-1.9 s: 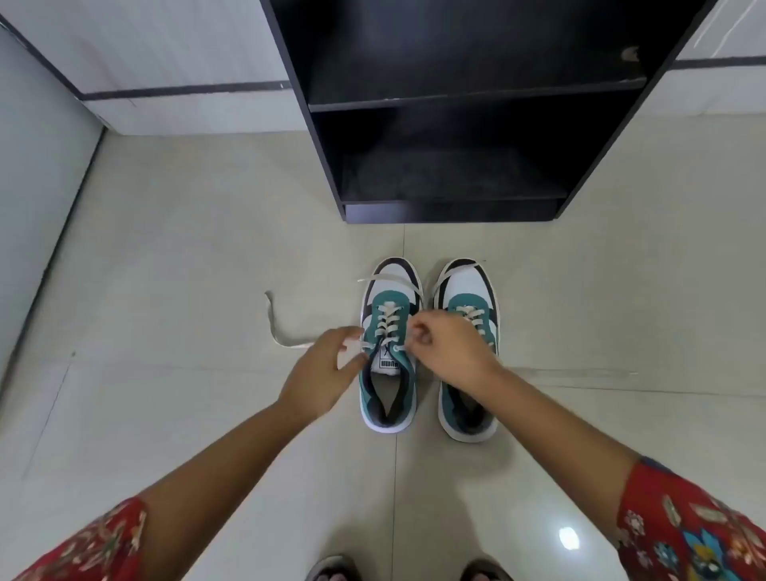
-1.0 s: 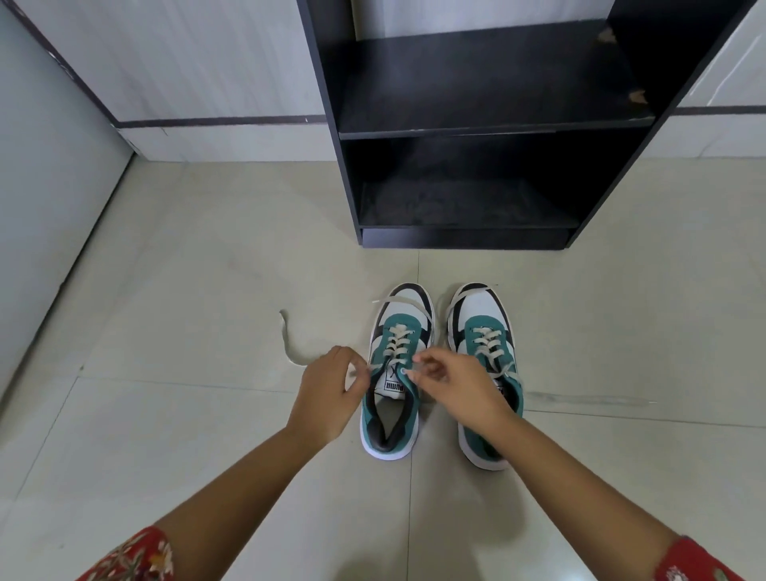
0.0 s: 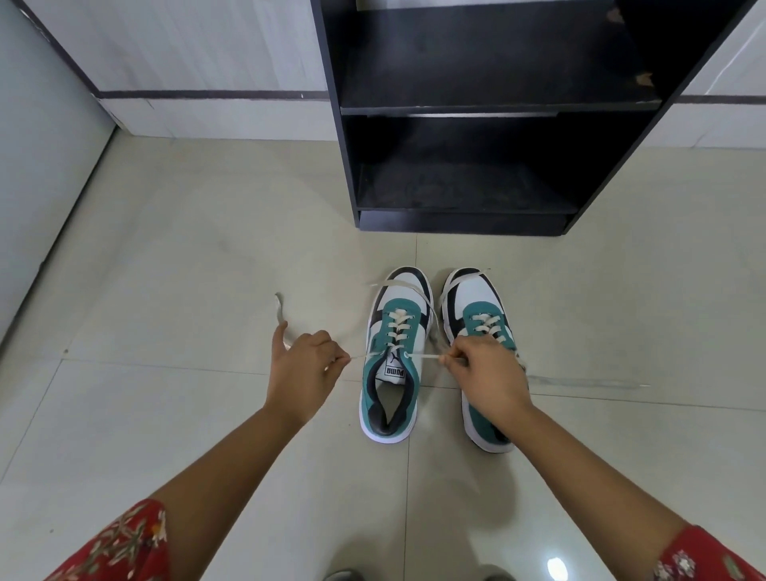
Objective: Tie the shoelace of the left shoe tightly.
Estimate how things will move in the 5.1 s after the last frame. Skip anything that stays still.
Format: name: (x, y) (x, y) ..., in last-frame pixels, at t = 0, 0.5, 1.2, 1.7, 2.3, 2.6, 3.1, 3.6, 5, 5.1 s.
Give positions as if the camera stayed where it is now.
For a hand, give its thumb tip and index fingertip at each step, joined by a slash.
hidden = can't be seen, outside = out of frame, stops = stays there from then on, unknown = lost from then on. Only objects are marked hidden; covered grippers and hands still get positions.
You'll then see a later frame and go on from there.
left hand: (343, 353)/(341, 361) (382, 331)/(393, 338) (372, 315)/(378, 314) (390, 333)/(372, 356) (351, 318)/(351, 329) (352, 362)/(362, 337) (372, 343)/(380, 339) (347, 347)/(353, 354) (387, 329)/(393, 336) (386, 326)/(390, 332)
right hand: (442, 354)/(450, 365) (417, 344)/(407, 343) (407, 356)/(408, 354) (393, 349)/(387, 319) (495, 331)/(506, 337) (478, 358)/(480, 327) (410, 351)/(425, 363) (450, 361)/(445, 381) (395, 332)/(391, 316) (393, 330)/(383, 318)

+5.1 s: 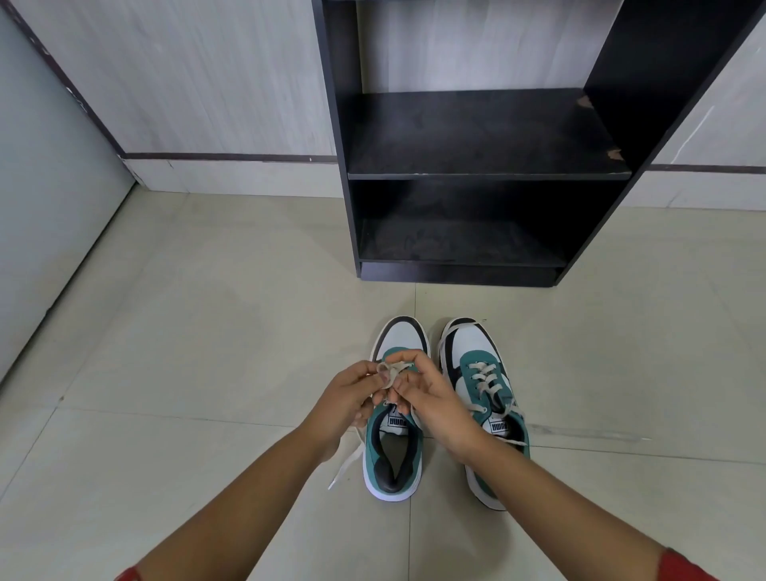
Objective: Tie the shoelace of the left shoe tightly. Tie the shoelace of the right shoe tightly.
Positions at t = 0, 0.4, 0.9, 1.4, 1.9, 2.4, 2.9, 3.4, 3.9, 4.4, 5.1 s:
teal and white laced sneaker: (395, 413) (395, 412) (395, 409) (397, 410) (398, 408) (398, 409) (399, 411) (358, 403) (361, 392) stops
teal and white laced sneaker: (488, 404) (488, 404) (488, 404) (488, 404) (488, 404) (488, 404) (488, 404) (488, 404) (501, 417) (504, 422) (507, 424)
left hand: (389, 374)/(392, 381) (389, 382)/(384, 379) (382, 393)/(372, 388) (388, 390)/(372, 389) (357, 390)/(366, 394) (340, 383)/(336, 392) (369, 387)/(359, 399) (341, 422)/(330, 381) (443, 410)/(450, 379) (443, 402)/(448, 405) (434, 396)/(431, 401)
right hand: (395, 379)/(385, 366) (405, 365)/(398, 375) (402, 359)/(410, 400) (395, 396)/(401, 395) (435, 396)/(424, 395) (448, 401)/(458, 410) (429, 412)/(425, 413) (377, 418)/(372, 400) (511, 435)/(509, 402) (487, 439)/(509, 428) (514, 418)/(524, 441)

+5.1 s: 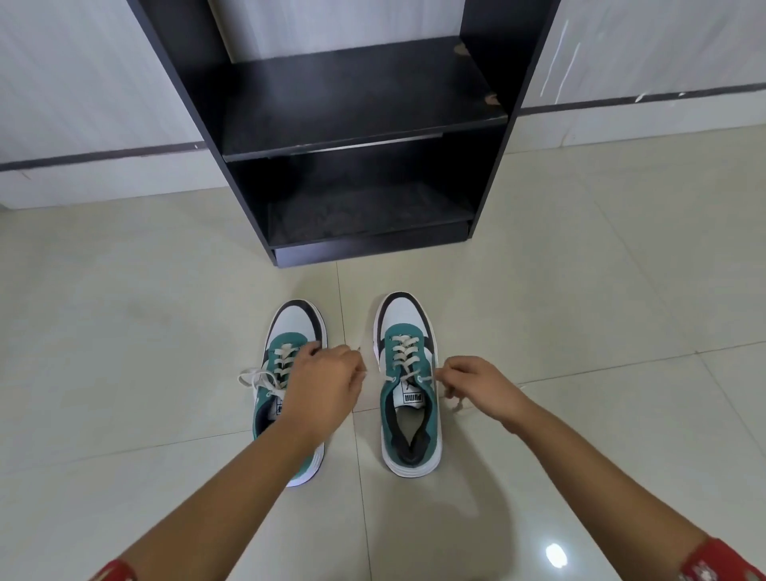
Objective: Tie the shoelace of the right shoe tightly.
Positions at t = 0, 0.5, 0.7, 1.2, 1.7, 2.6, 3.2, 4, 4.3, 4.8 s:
left hand: (360, 370)/(359, 375) (388, 381)/(387, 381) (374, 387)/(370, 390) (348, 391)/(345, 399) (381, 370)/(388, 372) (389, 370)/(390, 367) (396, 346)/(402, 319) (374, 327)/(383, 318) (366, 337)/(349, 364) (382, 382)/(386, 360)
right hand: (437, 372)/(448, 392) (423, 375)/(432, 380) (426, 375)/(440, 393) (445, 383)/(459, 400) (428, 372)/(451, 419) (419, 371)/(416, 371) (401, 349)/(383, 349) (417, 341)/(419, 352) (486, 304)/(502, 330) (426, 373)/(422, 362)

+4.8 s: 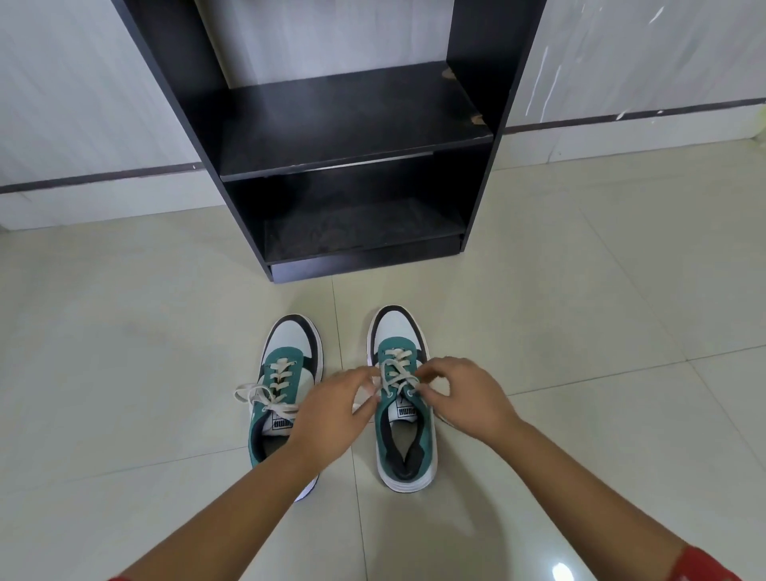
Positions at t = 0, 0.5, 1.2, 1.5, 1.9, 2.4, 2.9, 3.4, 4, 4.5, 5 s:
left hand: (378, 394)/(382, 372) (355, 401)/(350, 399) (361, 402)/(359, 405) (364, 391)/(369, 391) (370, 353)/(385, 373) (378, 345)/(399, 361) (393, 366)/(402, 367) (401, 369)/(400, 360) (392, 371)/(388, 372) (397, 376)/(400, 379) (339, 379)/(354, 380)
right hand: (421, 384)/(417, 374) (453, 405)/(452, 406) (435, 400)/(441, 414) (429, 398)/(440, 412) (416, 351)/(406, 371) (411, 365)/(407, 362) (400, 372)/(399, 365) (408, 360)/(403, 362) (413, 347)/(413, 367) (399, 381)/(399, 385) (455, 378)/(453, 384)

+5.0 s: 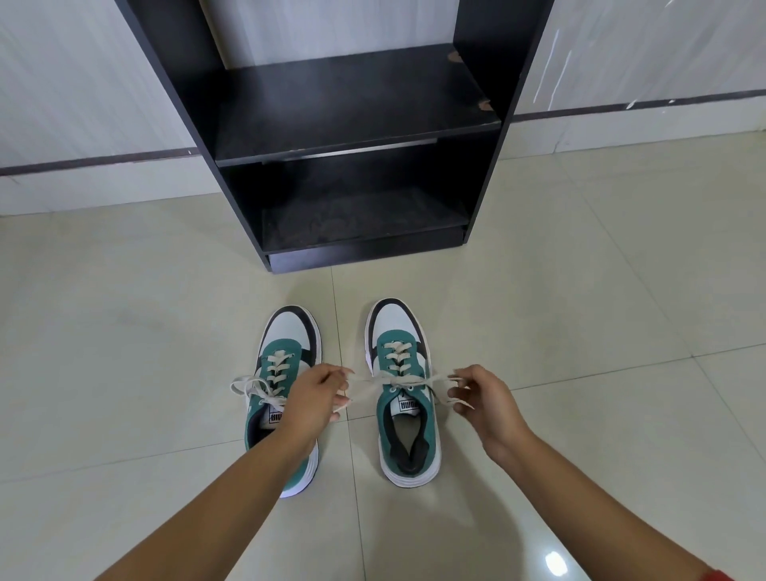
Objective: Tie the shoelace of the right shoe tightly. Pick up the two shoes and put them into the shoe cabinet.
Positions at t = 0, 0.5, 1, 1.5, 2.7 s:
teal and white laced sneaker: (276, 391) (276, 391) (276, 391) (283, 400) outside
teal and white laced sneaker: (402, 392) (403, 392) (402, 392) (400, 395) outside
left hand: (338, 373)/(353, 374) (365, 372)/(365, 379) (353, 380)/(363, 372) (321, 452)/(288, 416) unknown
right hand: (457, 373)/(456, 380) (452, 370)/(467, 379) (462, 382)/(475, 388) (415, 457)/(421, 425) outside

